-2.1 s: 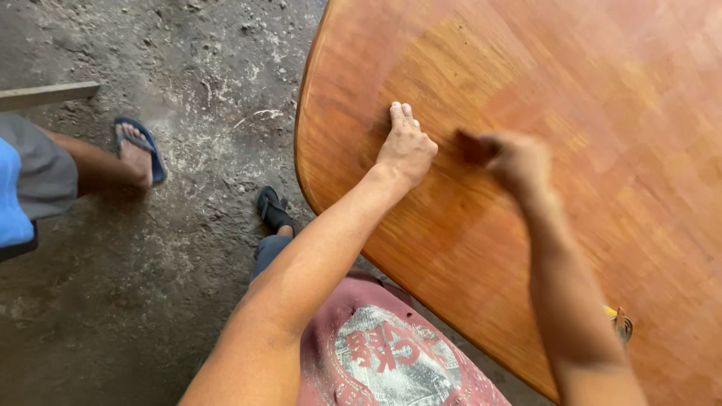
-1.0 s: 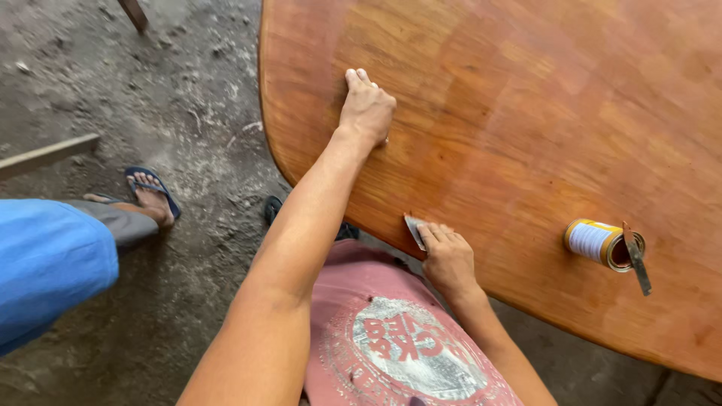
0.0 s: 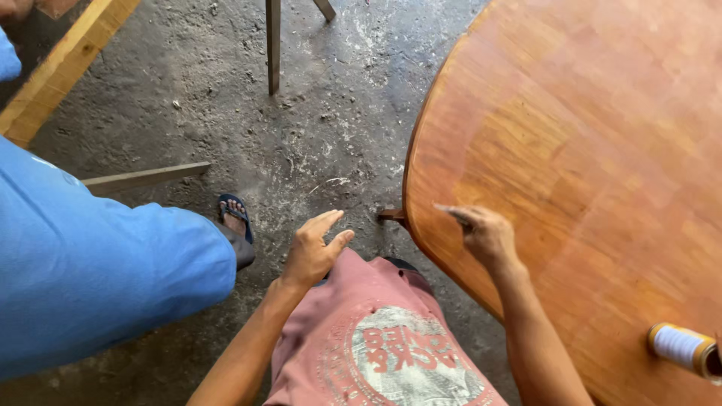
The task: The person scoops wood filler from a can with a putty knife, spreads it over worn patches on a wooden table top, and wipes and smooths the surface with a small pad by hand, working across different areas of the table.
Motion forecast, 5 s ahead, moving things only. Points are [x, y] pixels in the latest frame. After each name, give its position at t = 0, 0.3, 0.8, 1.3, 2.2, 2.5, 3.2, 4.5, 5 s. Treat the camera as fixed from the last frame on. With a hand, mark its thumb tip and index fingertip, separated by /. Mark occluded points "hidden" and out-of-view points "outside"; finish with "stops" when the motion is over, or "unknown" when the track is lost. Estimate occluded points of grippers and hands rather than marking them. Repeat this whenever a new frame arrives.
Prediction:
flat metal putty scraper: [453, 213] [470, 122] [459, 104] [421, 113] [513, 129] [442, 182] [483, 73] [428, 104] [553, 77]
left hand: [349, 233]/[339, 211] [340, 235]/[324, 214] [336, 244]/[316, 225] [336, 237]/[317, 217] [363, 229]/[347, 207] [368, 234]/[351, 214] [361, 237]/[344, 216] [365, 237]/[349, 217] [360, 240]/[345, 218]
right hand: [461, 217]/[448, 208] [483, 128]/[469, 126] [470, 112]/[457, 107] [429, 114]/[436, 120] [514, 127]/[510, 132] [463, 180]/[461, 175] [478, 77]/[475, 82] [436, 100]/[440, 109] [565, 82]/[549, 69]

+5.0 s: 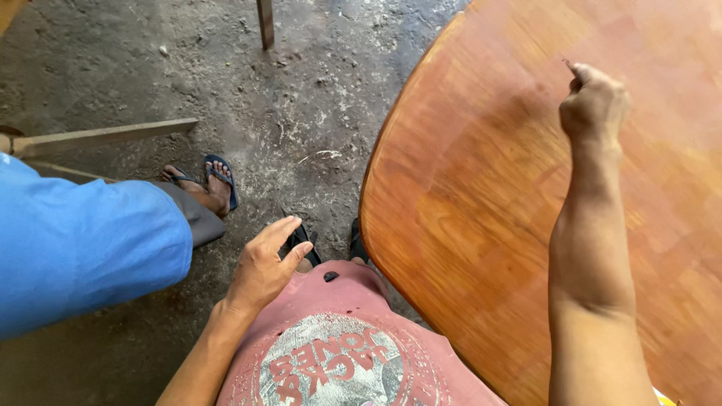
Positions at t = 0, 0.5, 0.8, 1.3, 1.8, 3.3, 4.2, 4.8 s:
flat metal putty scraper: [573, 72] [565, 132] [504, 125] [528, 166] [494, 169] [480, 99] outside [528, 53]
left hand: [307, 245]/[296, 218] [328, 234]/[320, 207] [343, 248]/[336, 222] [334, 253]/[328, 228] [342, 250]/[339, 225] [323, 255]/[314, 231] [394, 227]/[391, 195] [388, 199]/[400, 165]
right hand: [585, 80]/[570, 61] [563, 128]/[561, 135] [513, 137]/[508, 125] [525, 177]/[523, 158] [500, 189]/[505, 176] [484, 105]/[473, 87] [585, 10]/[571, 11] [557, 51]/[552, 45]

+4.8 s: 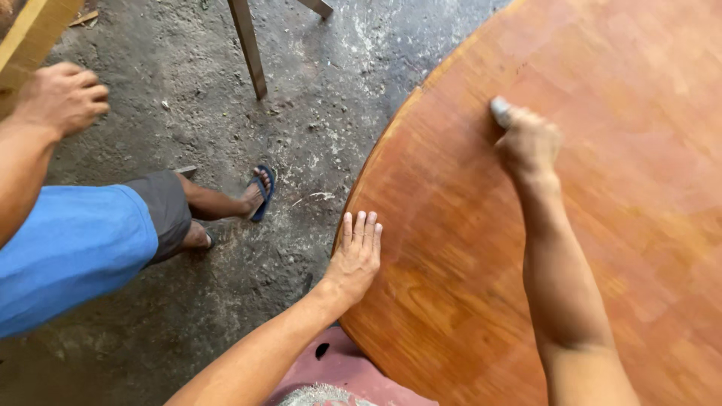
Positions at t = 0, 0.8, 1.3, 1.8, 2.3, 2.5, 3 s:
flat metal putty scraper: [501, 111] [434, 84] [422, 351] [451, 388] [475, 345] [474, 343] [457, 337]
left hand: [367, 259]/[377, 225] [370, 264]/[382, 217] [256, 298]/[254, 271] [213, 326]/[209, 302] [259, 369]/[250, 345] [275, 382]/[263, 354] [301, 323]/[295, 294]
right hand: [529, 109]/[524, 103] [437, 90]/[444, 100] [425, 354]/[427, 338] [467, 402]/[468, 379] [491, 349]/[488, 335] [486, 346]/[485, 334] [466, 341]/[466, 329]

